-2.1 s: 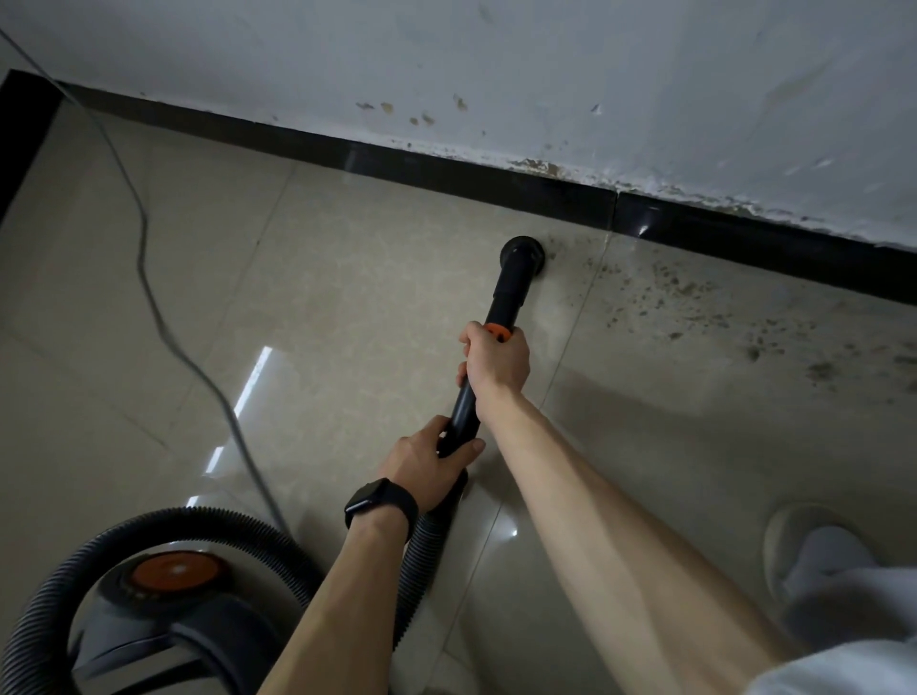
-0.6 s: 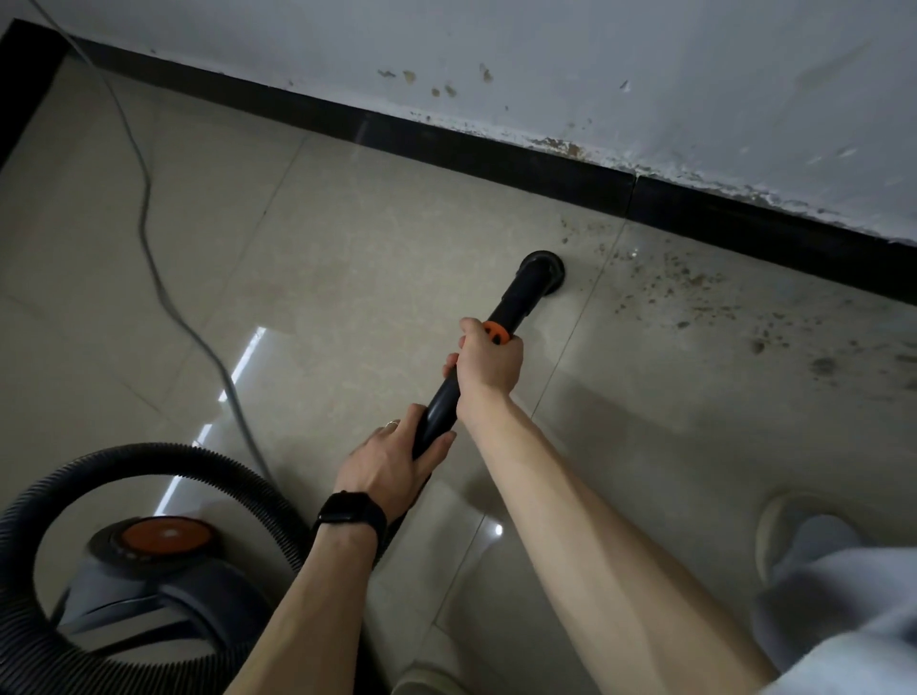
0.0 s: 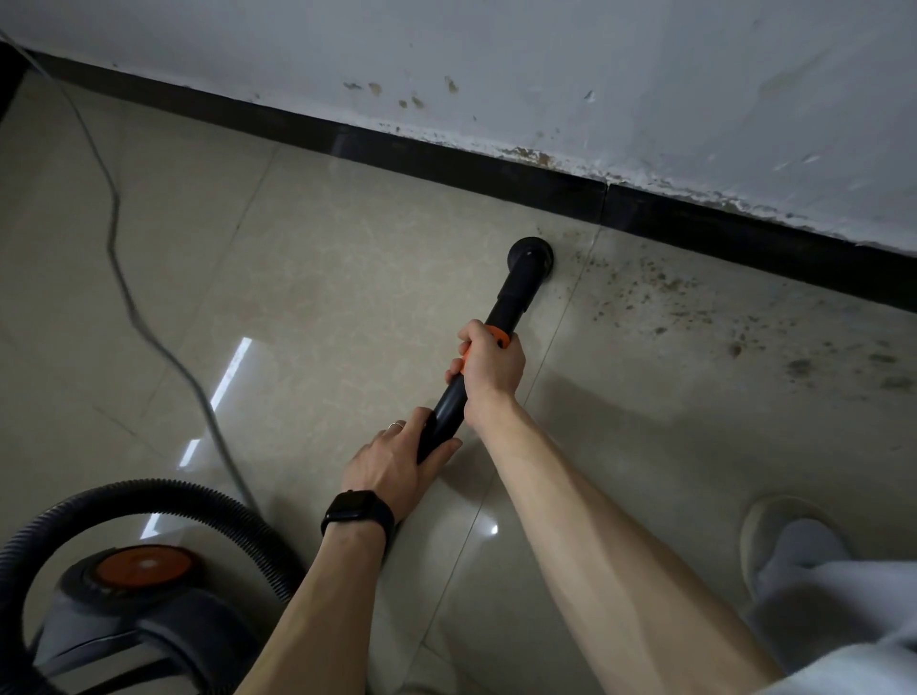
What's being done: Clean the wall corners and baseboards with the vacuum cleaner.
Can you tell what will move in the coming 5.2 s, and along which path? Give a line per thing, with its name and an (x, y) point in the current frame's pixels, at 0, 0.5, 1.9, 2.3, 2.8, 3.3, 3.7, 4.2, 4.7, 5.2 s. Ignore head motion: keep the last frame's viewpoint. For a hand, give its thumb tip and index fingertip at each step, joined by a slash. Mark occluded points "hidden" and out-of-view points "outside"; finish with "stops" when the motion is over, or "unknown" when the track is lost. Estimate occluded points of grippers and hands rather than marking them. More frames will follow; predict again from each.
black vacuum hose wand with orange collar and round brush: (491, 341) (495, 318) (502, 419) (518, 403) (525, 365) (518, 332) (477, 312) (443, 308) (503, 456) (520, 446)
left hand: (453, 438)/(430, 422) (467, 412)/(442, 400) (474, 511)/(442, 495) (499, 484)/(472, 470) (509, 443)/(480, 432) (506, 408)/(478, 405) (470, 386)/(452, 367) (443, 389)/(429, 393) (458, 526)/(444, 500) (479, 515)/(465, 485)
right hand: (459, 339)/(468, 336) (464, 313)/(474, 314) (479, 404)/(494, 402) (496, 386)/(506, 388) (502, 346)/(511, 350) (496, 311)/(505, 316) (458, 301)/(463, 300) (427, 306)/(430, 306) (487, 430)/(494, 432) (502, 421)/(511, 424)

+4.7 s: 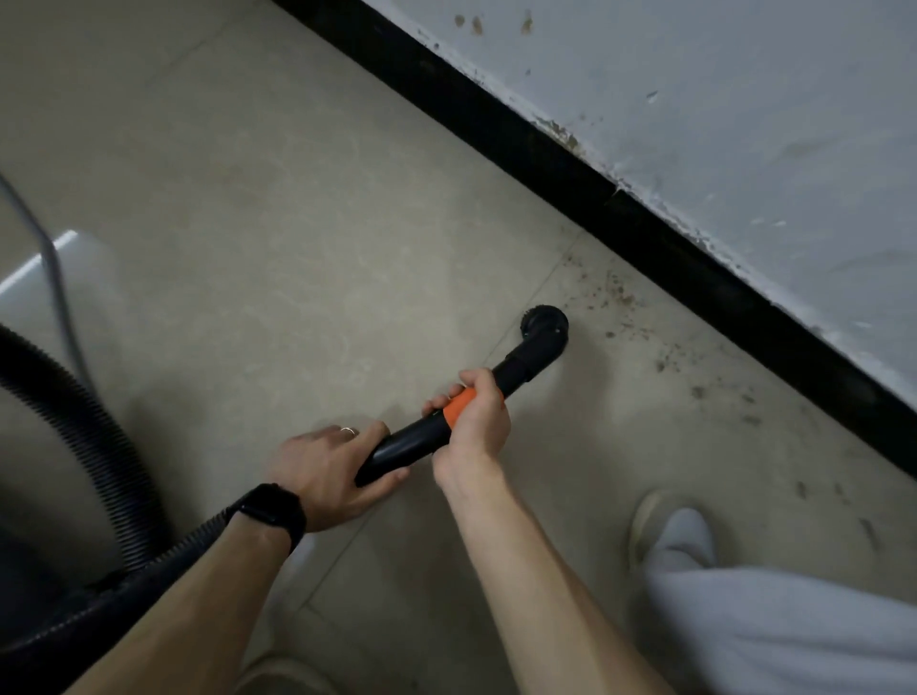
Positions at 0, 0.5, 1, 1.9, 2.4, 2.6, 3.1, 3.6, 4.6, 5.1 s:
black vacuum hose wand with orange collar and round brush: (461, 408) (482, 402) (491, 374) (517, 313) (502, 284) (483, 263) (531, 292) (489, 290) (554, 466) (585, 464)
left hand: (400, 471)/(380, 445) (426, 463)/(408, 433) (442, 437)/(420, 410) (478, 371)/(457, 347) (465, 339)/(441, 320) (446, 321)/(420, 305) (493, 350)/(466, 342) (463, 366)/(438, 346) (491, 528)/(484, 485) (523, 519)/(510, 480)
right hand: (450, 380)/(457, 383) (470, 374)/(478, 379) (479, 347)/(486, 352) (505, 291)/(510, 295) (492, 266)/(498, 267) (473, 245)/(474, 252) (526, 274)/(526, 285) (468, 273)/(479, 277) (551, 436)/(557, 446) (579, 434)/(585, 448)

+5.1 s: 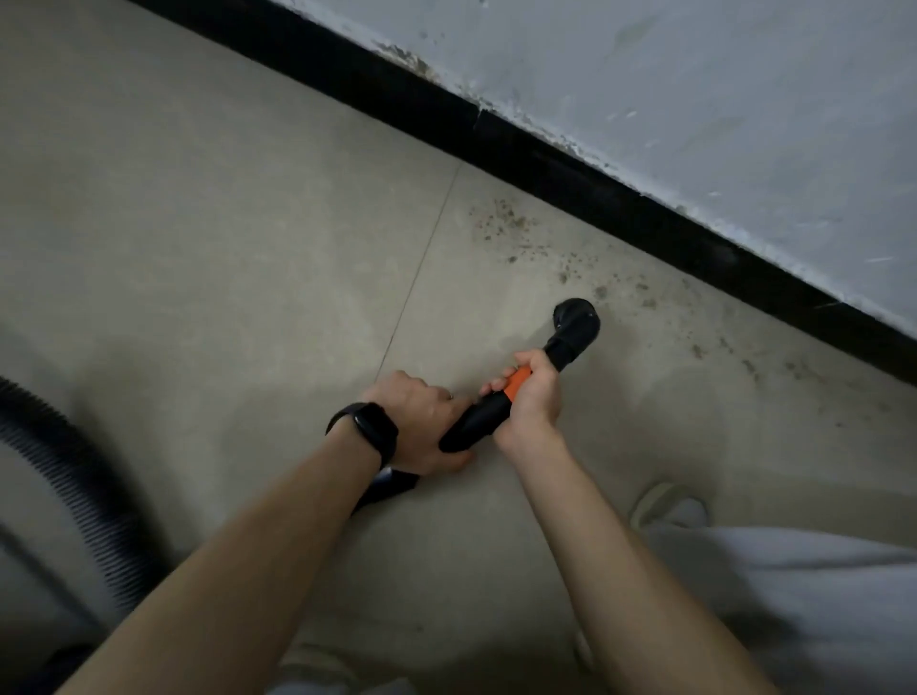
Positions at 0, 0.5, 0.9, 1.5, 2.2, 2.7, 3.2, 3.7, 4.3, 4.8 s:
black vacuum hose wand with orange collar and round brush: (517, 384) (466, 369) (469, 343) (467, 290) (448, 329) (470, 356) (476, 330) (477, 308) (462, 265) (464, 336)
left hand: (474, 450)/(454, 420) (435, 445)/(407, 425) (451, 417)/(421, 405) (462, 362)/(429, 353) (424, 414)/(385, 409) (446, 428)/(405, 415) (454, 400)/(416, 392) (457, 377)/(419, 369) (453, 336)/(413, 338) (432, 404)/(391, 392)
right hand: (506, 359)/(514, 370) (448, 347)/(455, 350) (454, 319)/(457, 322) (451, 267)/(452, 269) (426, 314)/(430, 317) (458, 333)/(463, 338) (462, 304)/(462, 307) (462, 281)/(463, 286) (442, 240)/(444, 245) (451, 309)/(456, 318)

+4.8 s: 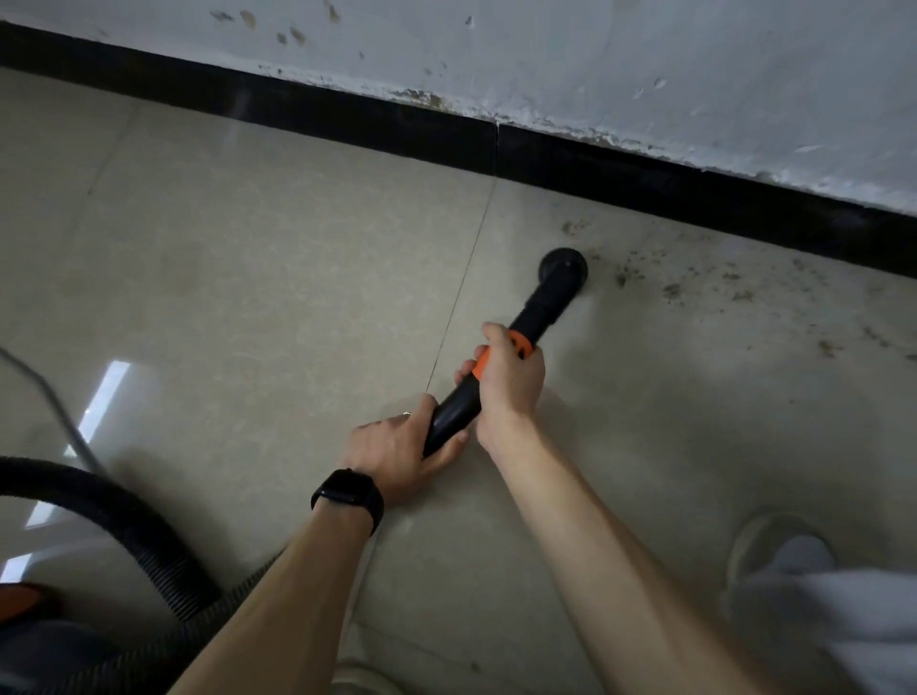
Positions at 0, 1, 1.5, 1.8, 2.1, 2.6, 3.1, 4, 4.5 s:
black vacuum hose wand with orange collar and round brush: (496, 358) (522, 359) (522, 342) (526, 320) (517, 303) (474, 275) (463, 285) (518, 290) (542, 254)
left hand: (463, 431)/(426, 419) (499, 430)/(459, 420) (501, 414)/(461, 406) (506, 392)/(465, 389) (501, 374)/(463, 375) (461, 348)/(429, 363) (460, 365)/(428, 374) (476, 389)/(453, 363) (498, 357)/(474, 333)
right hand: (480, 332)/(489, 340) (506, 333)/(512, 338) (503, 316)/(509, 324) (507, 295)/(513, 304) (499, 279)/(504, 288) (454, 261)/(459, 268) (437, 264)/(448, 285) (490, 288)/(517, 286) (518, 259)/(547, 247)

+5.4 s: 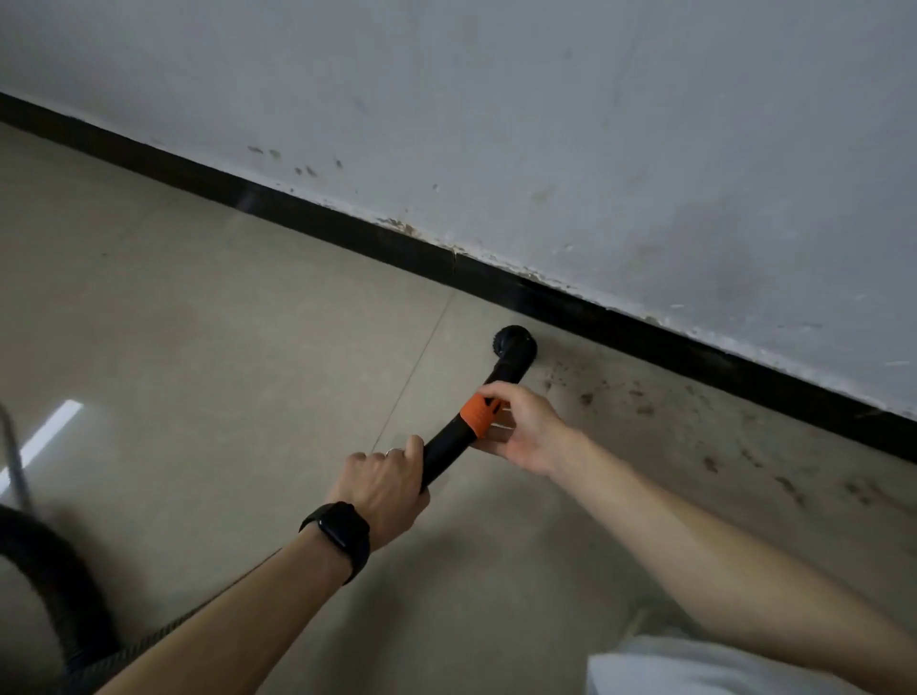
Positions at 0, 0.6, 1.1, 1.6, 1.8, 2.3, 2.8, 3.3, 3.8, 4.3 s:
black vacuum hose wand with orange collar and round brush: (479, 414) (479, 482) (510, 448) (499, 414) (476, 398) (460, 504) (495, 490) (511, 462) (539, 426) (506, 403)
left hand: (426, 471)/(410, 460) (432, 544)/(420, 515) (469, 516)/(457, 489) (461, 486)/(459, 463) (437, 473)/(434, 450) (412, 581)/(412, 538) (445, 564)/(443, 525) (461, 535)/(457, 498) (486, 486)/(482, 457) (460, 462)/(457, 441)
right hand: (472, 394)/(476, 401) (472, 441)/(476, 448) (501, 415)/(506, 418) (495, 381)/(496, 386) (467, 359)/(471, 364) (466, 451)/(473, 464) (490, 451)/(499, 452) (502, 425)/(513, 428) (528, 392)/(534, 399) (497, 374)/(503, 378)

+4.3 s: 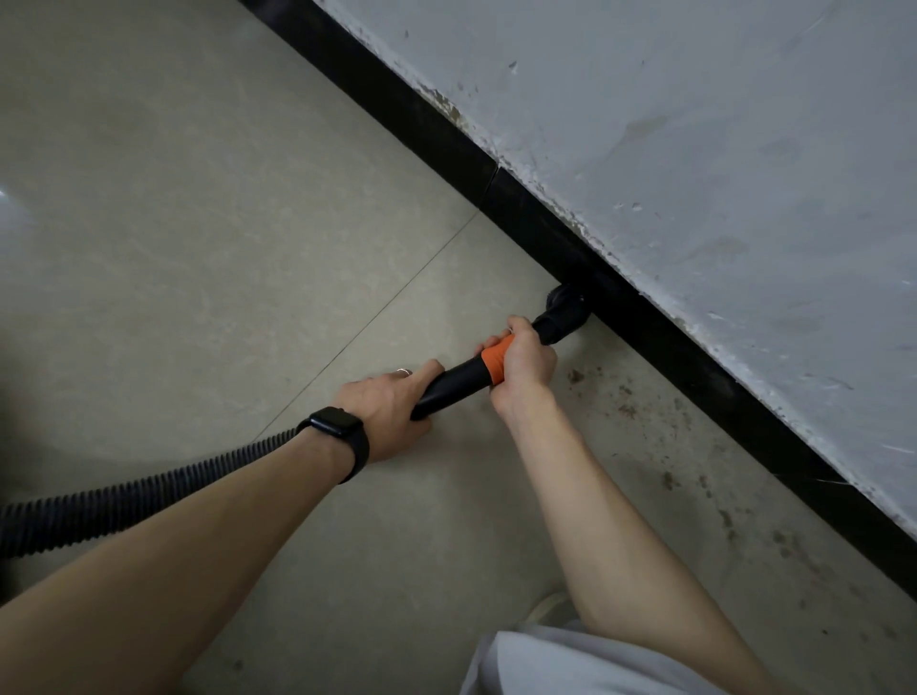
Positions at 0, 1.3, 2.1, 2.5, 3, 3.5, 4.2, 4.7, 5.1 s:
black vacuum hose wand with orange collar and round brush: (499, 360) (473, 484) (492, 452) (501, 434) (524, 408) (520, 400) (480, 471) (501, 454) (514, 441)
left hand: (428, 406)/(433, 384) (412, 532)/(407, 482) (439, 499)/(430, 452) (448, 482)/(439, 436) (474, 455)/(460, 415) (468, 444)/(456, 405) (421, 518)/(415, 473) (445, 497)/(437, 459) (463, 482)/(457, 438)
right hand: (499, 325)/(504, 332) (488, 437)/(489, 443) (504, 407)/(505, 413) (510, 390)/(511, 396) (533, 363)/(533, 374) (532, 350)/(531, 362) (496, 434)/(498, 439) (518, 416)/(518, 423) (531, 404)/(531, 407)

